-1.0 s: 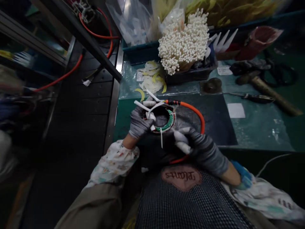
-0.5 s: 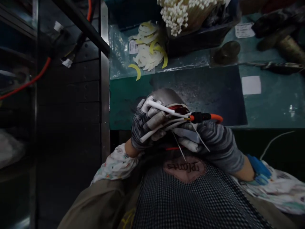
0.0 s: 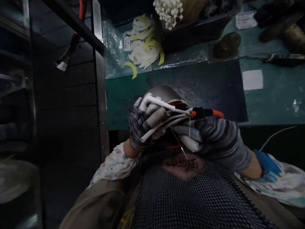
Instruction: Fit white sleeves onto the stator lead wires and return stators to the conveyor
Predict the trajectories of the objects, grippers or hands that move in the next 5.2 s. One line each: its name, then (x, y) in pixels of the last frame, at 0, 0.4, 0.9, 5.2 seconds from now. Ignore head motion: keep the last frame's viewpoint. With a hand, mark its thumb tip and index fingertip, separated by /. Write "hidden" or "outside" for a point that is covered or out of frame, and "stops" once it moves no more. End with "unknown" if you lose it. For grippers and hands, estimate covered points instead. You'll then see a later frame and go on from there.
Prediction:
stator with orange cable and white sleeves: (166, 112) (189, 103) (198, 91) (157, 107)
left hand: (163, 130)/(165, 110) (199, 101)/(202, 80) (211, 70)/(205, 68) (171, 126)/(156, 118)
right hand: (186, 130)/(187, 133) (199, 118)/(196, 114) unknown

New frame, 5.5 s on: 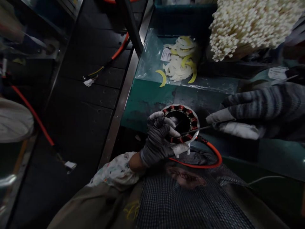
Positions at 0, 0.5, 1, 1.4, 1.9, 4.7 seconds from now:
left hand: (187, 146)/(176, 137) (186, 155)/(174, 140) (182, 156)/(172, 142) (184, 165)/(175, 142) unknown

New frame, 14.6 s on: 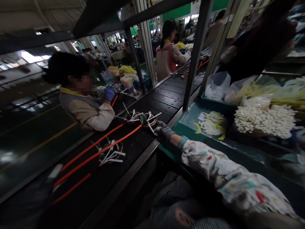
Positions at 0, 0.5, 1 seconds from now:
stator with orange cable and white sleeves: (149, 122) (136, 133) (136, 133)
right hand: (152, 124)/(152, 125) (150, 144)/(148, 136) (212, 158)/(205, 147)

